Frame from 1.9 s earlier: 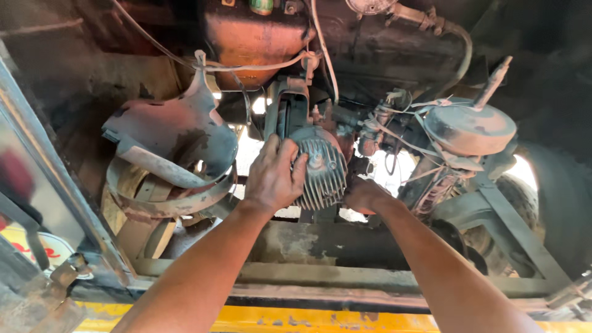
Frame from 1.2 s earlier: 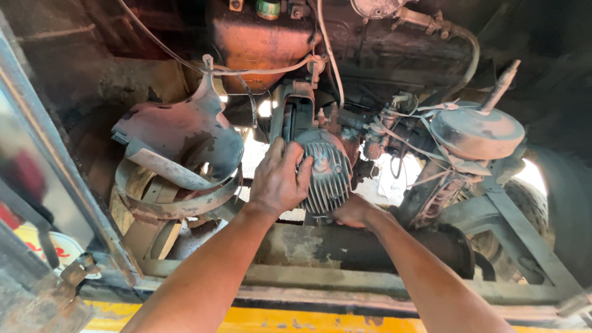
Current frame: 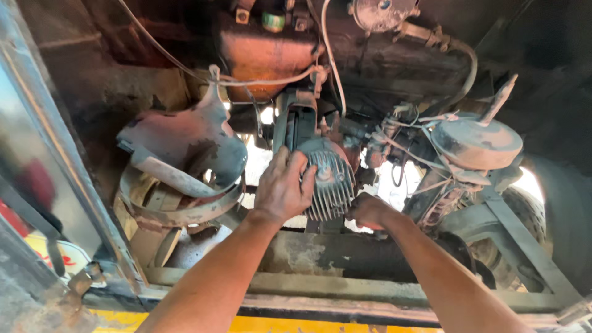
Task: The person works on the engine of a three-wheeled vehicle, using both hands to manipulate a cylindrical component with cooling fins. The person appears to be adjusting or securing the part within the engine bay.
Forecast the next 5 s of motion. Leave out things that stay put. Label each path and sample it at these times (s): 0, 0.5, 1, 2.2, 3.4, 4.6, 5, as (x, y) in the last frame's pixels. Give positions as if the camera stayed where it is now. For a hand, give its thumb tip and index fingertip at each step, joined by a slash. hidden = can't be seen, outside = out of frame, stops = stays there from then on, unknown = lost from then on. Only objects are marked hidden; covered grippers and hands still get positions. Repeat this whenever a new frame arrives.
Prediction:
small metal wrench: (350, 216) (354, 223) (359, 230) hidden hidden hidden (357, 231)
right hand: (353, 219)/(350, 216) (343, 207)/(346, 202) (338, 215)/(337, 210) (344, 208)/(340, 197) (343, 206)/(341, 200) (343, 210)/(340, 199) (341, 215)/(340, 214)

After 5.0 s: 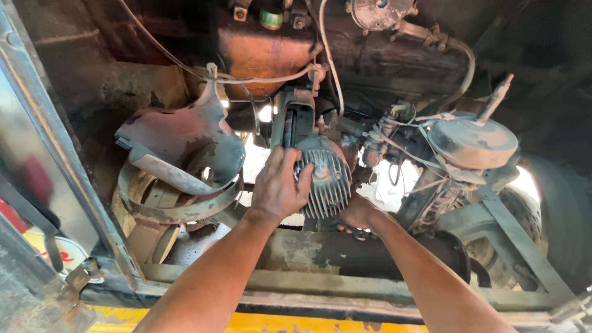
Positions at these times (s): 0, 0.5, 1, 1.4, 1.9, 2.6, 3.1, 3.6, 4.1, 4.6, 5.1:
right hand: (339, 215)/(337, 214) (342, 211)/(342, 206) (343, 218)/(342, 218) (344, 205)/(345, 209) (342, 217)/(339, 206) (346, 210)/(345, 205) (340, 218)/(343, 216) (350, 221)/(350, 217) (345, 208)/(345, 202) (350, 214)/(354, 219) (350, 208)/(350, 204)

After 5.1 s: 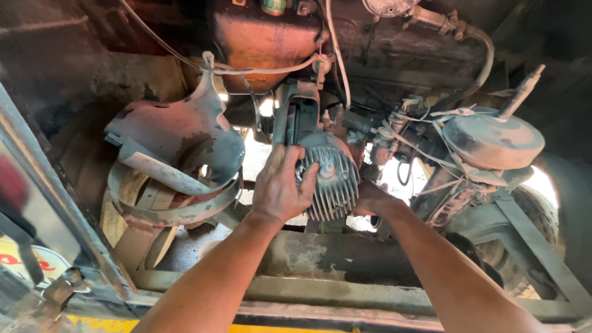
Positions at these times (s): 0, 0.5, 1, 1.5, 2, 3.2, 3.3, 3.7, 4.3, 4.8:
right hand: (353, 207)/(352, 202) (342, 214)/(346, 211) (352, 210)/(352, 204) (343, 208)/(342, 198) (344, 206)/(344, 200) (348, 207)/(347, 199) (345, 217)/(347, 205) (355, 209)/(360, 203) (346, 209)/(346, 204) (353, 206)/(356, 200)

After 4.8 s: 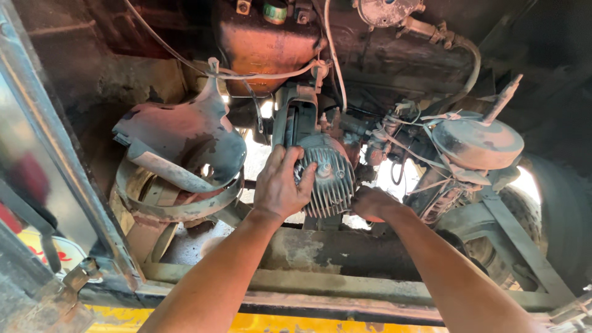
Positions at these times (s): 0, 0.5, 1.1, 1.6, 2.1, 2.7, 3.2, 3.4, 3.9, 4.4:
small metal wrench: hidden hidden (346, 212) (345, 223) (344, 235) (346, 235) (348, 236) (348, 236) hidden hidden
right hand: (350, 208)/(353, 201) (340, 207)/(338, 198) (349, 213)/(356, 212) (338, 211)/(337, 202) (337, 222)/(338, 223) (343, 207)/(346, 204) (340, 208)/(344, 201) (338, 220)/(341, 220) (341, 209)/(351, 198) (337, 217)/(336, 214)

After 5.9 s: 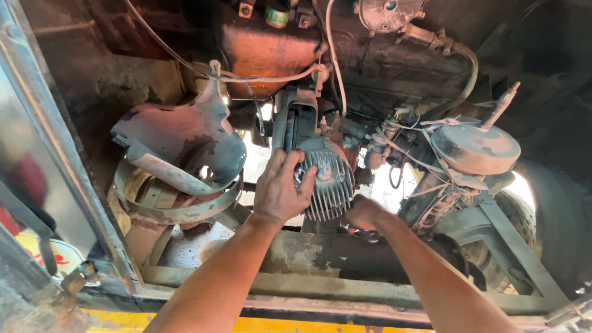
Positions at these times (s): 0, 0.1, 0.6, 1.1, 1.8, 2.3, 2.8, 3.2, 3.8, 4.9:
small metal wrench: (359, 232) hidden hidden hidden (346, 229) (351, 231) (355, 233) hidden hidden hidden
right hand: (341, 218)/(345, 218) (349, 214)/(355, 208) (336, 215)/(335, 212) (346, 211)/(347, 201) (343, 222)/(348, 222) (338, 209)/(339, 203) (343, 224)/(344, 225) (342, 211)/(342, 195) (328, 223)/(332, 215) (347, 209)/(353, 207)

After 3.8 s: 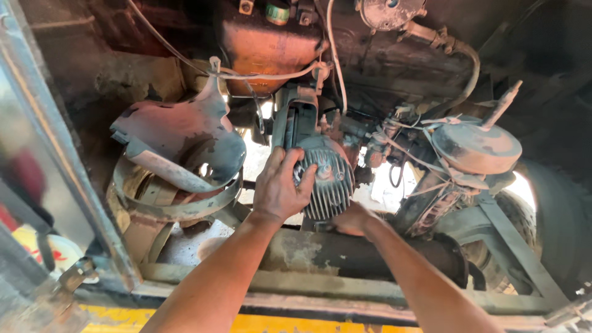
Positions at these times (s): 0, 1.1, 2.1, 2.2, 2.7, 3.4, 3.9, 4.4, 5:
right hand: (328, 222)/(332, 214) (348, 208)/(354, 206) (339, 217)/(340, 215) (339, 214)/(339, 209) (333, 210)/(335, 193) (338, 216)/(336, 218) (332, 216)/(333, 199) (335, 208)/(331, 197) (337, 208)/(333, 191)

